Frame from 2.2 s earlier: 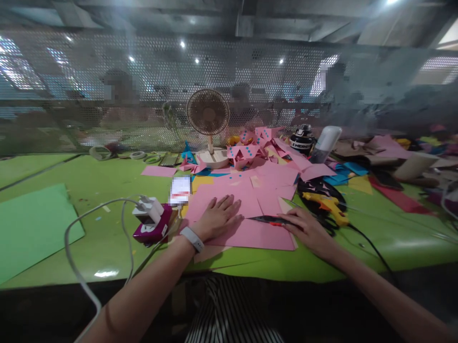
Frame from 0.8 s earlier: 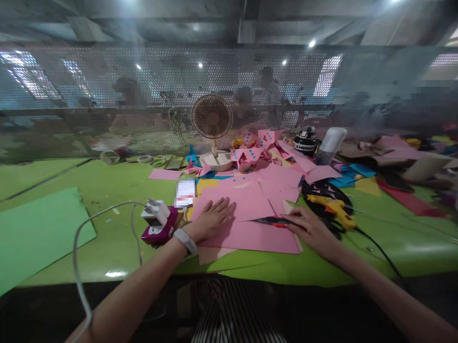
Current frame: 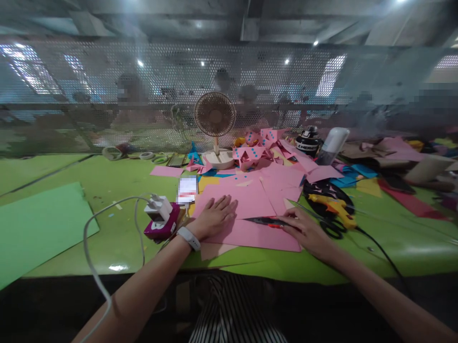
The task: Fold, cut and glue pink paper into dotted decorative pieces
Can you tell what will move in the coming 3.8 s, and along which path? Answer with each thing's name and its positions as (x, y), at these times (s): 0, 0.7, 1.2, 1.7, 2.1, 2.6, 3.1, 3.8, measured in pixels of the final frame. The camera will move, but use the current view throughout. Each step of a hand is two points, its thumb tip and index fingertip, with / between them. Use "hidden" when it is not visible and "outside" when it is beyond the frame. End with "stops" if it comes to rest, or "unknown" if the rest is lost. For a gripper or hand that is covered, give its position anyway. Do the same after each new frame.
red-orange utility knife: (272, 223) (275, 219) (271, 220) (266, 221) (263, 221) (257, 220) stops
left hand: (233, 215)/(238, 203) (228, 211)/(235, 202) (227, 211)/(233, 203) (226, 212)/(234, 203) (227, 212)/(233, 203) (227, 212)/(234, 203) (227, 212)/(234, 203) (220, 207)/(227, 206)
right hand: (283, 226)/(274, 217) (286, 222)/(277, 214) (282, 222)/(273, 215) (276, 223)/(268, 216) (274, 223)/(266, 217) (268, 223)/(260, 218) stops

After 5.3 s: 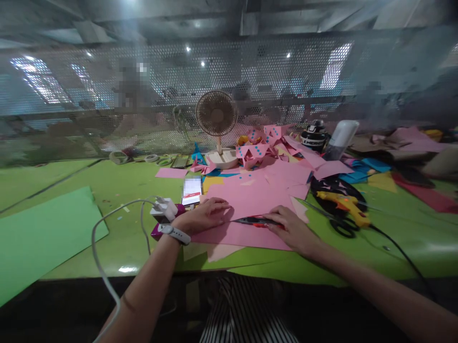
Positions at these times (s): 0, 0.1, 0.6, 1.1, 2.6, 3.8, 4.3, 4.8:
red-orange utility knife: (259, 222) (258, 223) (258, 224) (258, 224) (274, 179) hidden (298, 196) (298, 196)
left hand: (227, 219)/(233, 208) (226, 220)/(232, 208) (226, 220)/(231, 208) (223, 216)/(232, 210) (238, 214)/(232, 206) (233, 209)/(241, 204) (235, 202)/(237, 197) (229, 192)/(233, 189)
right hand: (268, 224)/(261, 218) (268, 225)/(260, 218) (268, 225)/(259, 219) (267, 226)/(258, 219) (268, 197)/(267, 184) (273, 193)/(268, 182) (262, 216)/(255, 197) (258, 220)/(249, 201)

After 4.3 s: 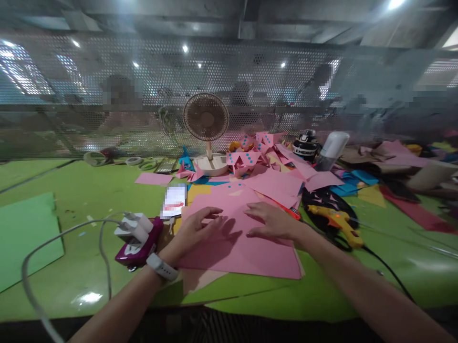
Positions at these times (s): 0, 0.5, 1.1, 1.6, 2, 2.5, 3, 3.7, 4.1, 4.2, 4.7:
pink paper sheet with folded edge: (236, 209) (235, 210) (234, 207) (235, 209) (232, 213) (230, 213) (232, 219) (232, 218) (231, 218) (230, 217) (227, 218)
left hand: (220, 220)/(224, 213) (213, 209)/(218, 205) (199, 200)/(218, 196) (198, 201)/(229, 201) (222, 232)/(232, 217) (220, 229)/(223, 230) (224, 235)/(226, 234) (215, 226)/(201, 234) (221, 228)/(222, 221) (239, 263)/(244, 229) (246, 278)/(241, 228)
right hand: (250, 236)/(244, 211) (245, 242)/(237, 217) (246, 247)/(236, 220) (231, 254)/(229, 220) (247, 239)/(229, 234) (267, 210)/(250, 198) (245, 238)/(248, 236) (247, 233)/(253, 233) (248, 233)/(254, 234) (249, 232)/(253, 234) (244, 234)/(253, 236)

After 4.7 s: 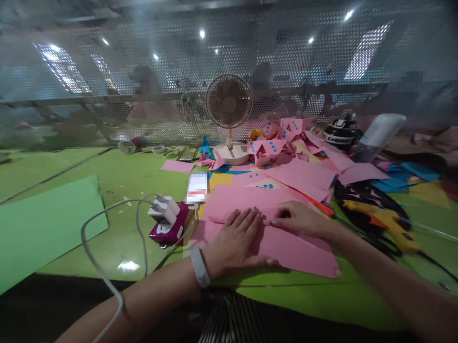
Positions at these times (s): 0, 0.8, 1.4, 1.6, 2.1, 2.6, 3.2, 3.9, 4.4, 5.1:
right hand: (269, 223)/(277, 226) (287, 221)/(294, 223) (313, 213)/(317, 216) (282, 227)/(277, 205) (267, 252)/(264, 217) unknown

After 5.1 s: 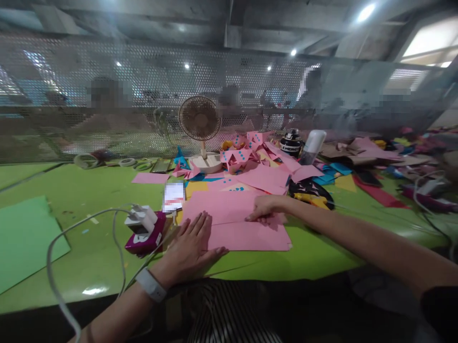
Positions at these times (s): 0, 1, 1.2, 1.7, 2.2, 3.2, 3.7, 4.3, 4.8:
left hand: (220, 253)/(214, 217) (243, 214)/(227, 220) (244, 218)/(229, 226) (219, 225)/(204, 231) (185, 229)/(177, 227) (226, 221)/(225, 224) (224, 212)/(222, 216) (244, 232)/(237, 210) (245, 237)/(237, 213)
right hand: (245, 223)/(260, 223) (245, 222)/(256, 223) (244, 223)/(257, 223) (245, 223)/(257, 223) (244, 223)/(257, 224) (252, 218)/(249, 220) (245, 210)/(245, 212) (244, 219)/(239, 207) (242, 233)/(237, 213)

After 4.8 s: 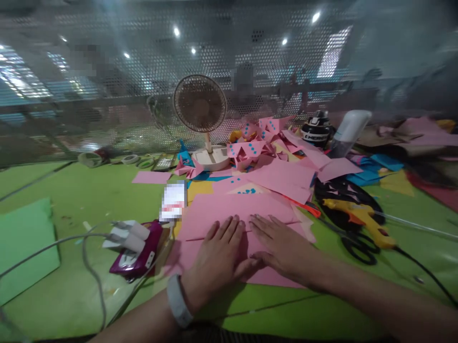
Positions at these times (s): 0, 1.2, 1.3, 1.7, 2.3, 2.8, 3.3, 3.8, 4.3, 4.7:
left hand: (258, 264)/(247, 226) (257, 266)/(245, 228) (258, 266)/(244, 228) (259, 269)/(241, 229) (226, 280)/(200, 238) (271, 263)/(254, 224) (270, 271)/(252, 226) (272, 270)/(252, 224) (269, 266)/(252, 225) (262, 236)/(240, 244)
right hand: (253, 256)/(247, 225) (253, 257)/(248, 228) (254, 258)/(249, 229) (256, 257)/(249, 229) (278, 262)/(275, 223) (284, 261)/(279, 228) (253, 240)/(261, 243) (286, 240)/(299, 238) (266, 234)/(280, 239) (264, 239)/(278, 240)

